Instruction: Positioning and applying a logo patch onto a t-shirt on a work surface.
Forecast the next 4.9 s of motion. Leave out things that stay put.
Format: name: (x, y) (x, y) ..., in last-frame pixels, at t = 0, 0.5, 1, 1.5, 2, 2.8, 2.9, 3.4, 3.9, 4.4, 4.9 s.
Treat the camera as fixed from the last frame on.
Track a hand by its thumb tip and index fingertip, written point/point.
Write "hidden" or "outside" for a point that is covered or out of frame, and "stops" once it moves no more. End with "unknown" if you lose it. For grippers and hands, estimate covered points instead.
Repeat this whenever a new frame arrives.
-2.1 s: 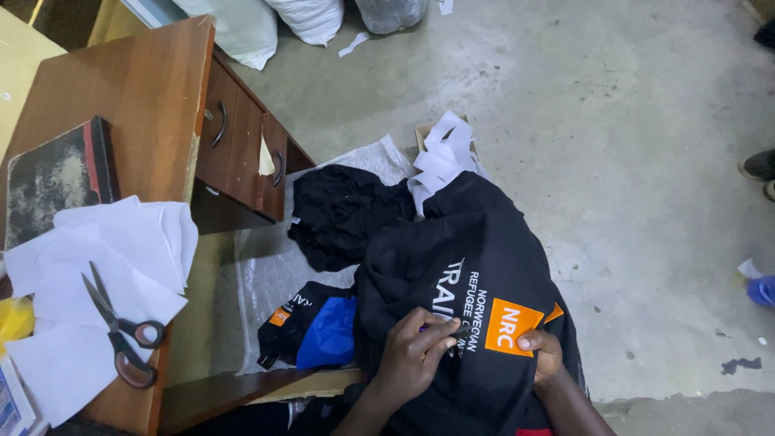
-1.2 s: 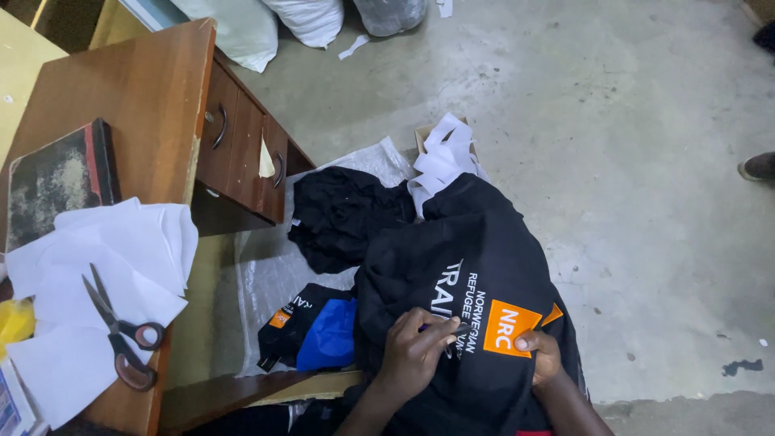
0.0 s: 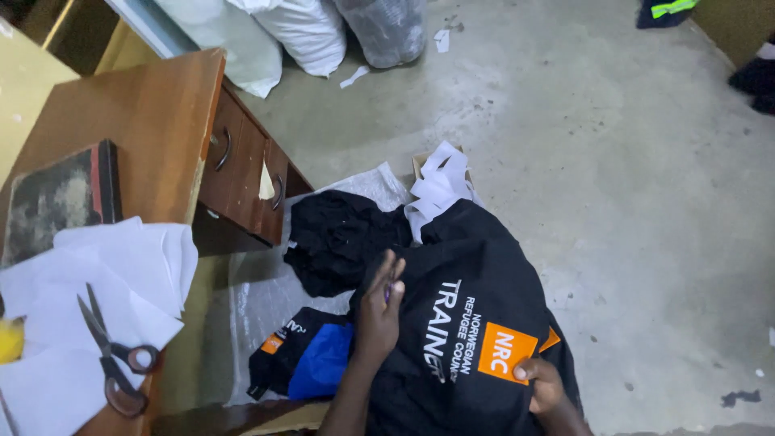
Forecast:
black t-shirt with NRC TRAINER logo: (464, 329) (461, 343) (459, 331) (456, 337) stops
purple thread snips: (389, 291) (419, 406) (431, 423) (409, 381) (464, 359) (449, 351) (450, 351) (449, 353) (449, 355) (458, 364) (458, 363)
left hand: (407, 283)/(412, 262) (434, 392)/(441, 382) (453, 419)/(467, 400) (414, 357)/(416, 338) (479, 363)/(473, 328) (470, 366)/(473, 335) (471, 367)/(473, 337) (470, 360)/(472, 338) (472, 364)/(472, 341) (480, 375)/(479, 350) (481, 375)/(482, 350)
right hand: (516, 363)/(487, 331) (534, 341)/(506, 317) (510, 313)/(506, 299) (501, 311)/(512, 325) (496, 318)/(490, 320) (496, 323)/(494, 336) (495, 323)/(498, 340) (494, 325)/(513, 348) (493, 326)/(505, 346) (492, 324)/(525, 349) (490, 324)/(524, 348)

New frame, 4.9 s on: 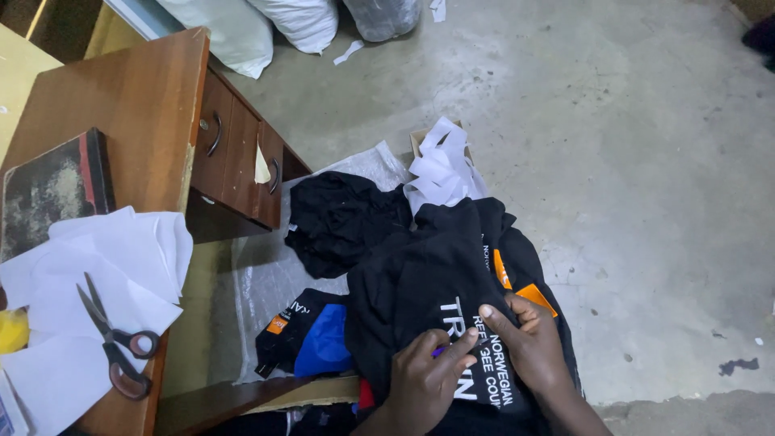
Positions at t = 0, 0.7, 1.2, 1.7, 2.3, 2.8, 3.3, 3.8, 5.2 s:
purple thread snips: (449, 348) (449, 350) (447, 351) (448, 352) (453, 347) (425, 325) (443, 357) (442, 337) (433, 327)
left hand: (473, 359)/(473, 334) (472, 357)/(473, 332) (471, 357)/(473, 331) (469, 352)/(475, 333) (473, 348)/(478, 328) (437, 330)/(428, 289) (454, 346)/(455, 314) (454, 343)/(448, 308) (443, 342)/(454, 319)
right hand: (482, 308)/(516, 332) (483, 307)/(520, 332) (483, 307)/(519, 331) (483, 307)/(518, 331) (485, 305)/(518, 330) (491, 292)/(503, 281) (484, 338)/(489, 307) (475, 316)/(454, 314) (472, 346)/(462, 327)

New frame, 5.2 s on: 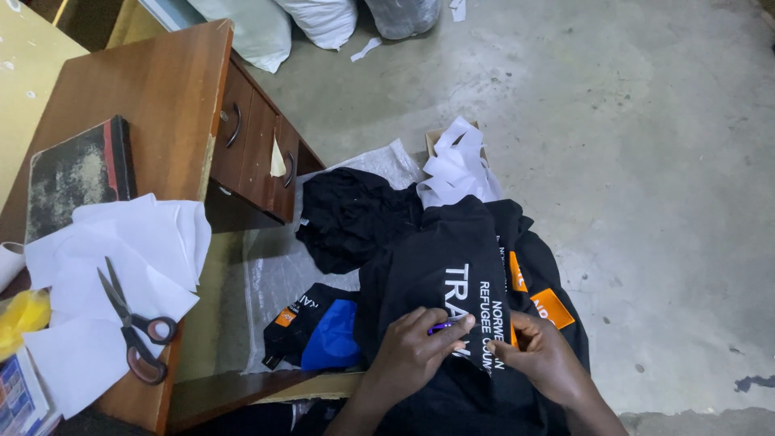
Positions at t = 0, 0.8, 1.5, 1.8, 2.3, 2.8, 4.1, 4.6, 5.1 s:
purple thread snips: (449, 325) (450, 325) (451, 324) (453, 324) (449, 324) (441, 307) (462, 336) (458, 331) (442, 328)
left hand: (458, 340)/(471, 318) (459, 342)/(472, 320) (463, 333)/(471, 317) (459, 330)/(474, 319) (460, 334)/(468, 311) (449, 309)/(447, 278) (480, 347)/(479, 324) (471, 337)/(474, 320) (462, 329)/(460, 306)
right hand: (486, 346)/(477, 326) (485, 345)/(474, 325) (484, 344)/(475, 330) (484, 344)/(475, 326) (486, 340)/(476, 325) (464, 347)/(460, 306) (498, 349)/(485, 320) (501, 331)/(485, 320) (505, 332)/(491, 310)

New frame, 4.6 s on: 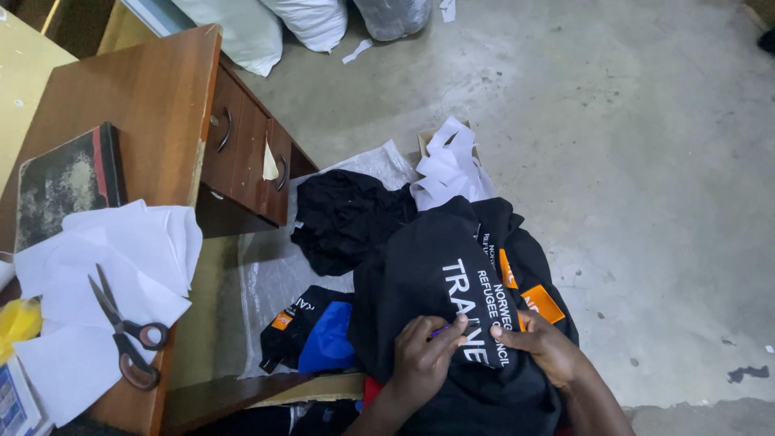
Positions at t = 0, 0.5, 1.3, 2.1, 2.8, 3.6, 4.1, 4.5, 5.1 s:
purple thread snips: (449, 329) (433, 327) (434, 327) (434, 325) (434, 326) (433, 326) (429, 322) (439, 324) (391, 302)
left hand: (462, 336)/(464, 318) (453, 327)/(450, 305) (449, 336)/(449, 315) (449, 336)/(449, 313) (446, 327)/(449, 316) (446, 325)/(450, 314) (445, 328)/(442, 308) (443, 331)/(442, 308) (408, 291)/(402, 259)
right hand: (492, 329)/(476, 318) (496, 329)/(483, 308) (499, 343)/(489, 304) (497, 343)/(486, 307) (498, 342)/(490, 304) (499, 342)/(493, 305) (516, 335)/(495, 312) (494, 336)/(478, 305) (485, 341)/(475, 302)

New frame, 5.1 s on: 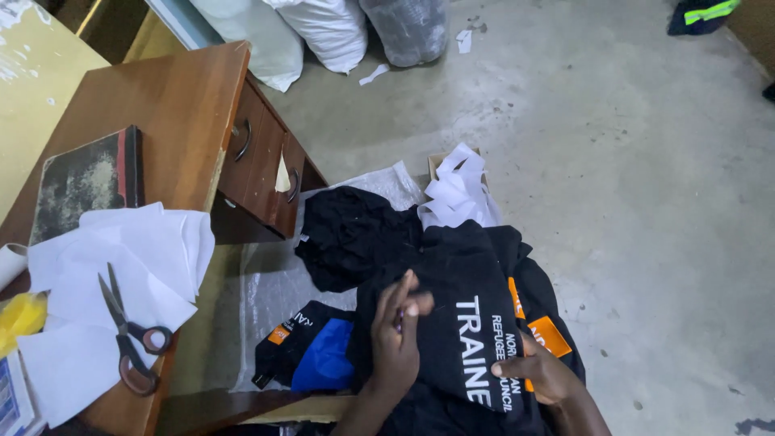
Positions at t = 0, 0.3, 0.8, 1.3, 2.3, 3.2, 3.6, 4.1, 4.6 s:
purple thread snips: (400, 320) (447, 327) (443, 328) (442, 334) (443, 340) (439, 351) (435, 350) (436, 347) (440, 337)
left hand: (417, 310)/(413, 278) (461, 340)/(457, 300) (454, 339)/(461, 317) (455, 333)/(461, 315) (453, 342)/(452, 317) (448, 355)/(450, 329) (449, 354)/(451, 329) (452, 352)/(454, 326) (447, 341)/(455, 326)
right hand: (491, 367)/(481, 326) (491, 371)/(475, 340) (491, 373)/(475, 344) (488, 373)/(472, 344) (496, 354)/(483, 332) (503, 340)/(491, 321) stops

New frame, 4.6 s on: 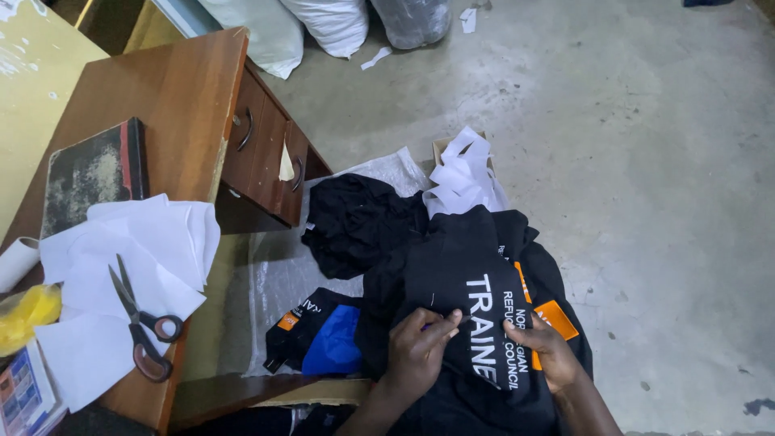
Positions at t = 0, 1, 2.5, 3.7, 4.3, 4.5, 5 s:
left hand: (451, 327)/(459, 312) (452, 325)/(459, 309) (456, 325)/(468, 308) (458, 322)/(469, 310) (459, 319)/(466, 303) (455, 318)/(459, 294) (465, 342)/(470, 319)
right hand: (506, 324)/(492, 307) (509, 322)/(497, 307) (514, 320)/(503, 302) (511, 322)/(499, 304) (514, 323)/(503, 309) (530, 312)/(499, 311) (516, 324)/(502, 314)

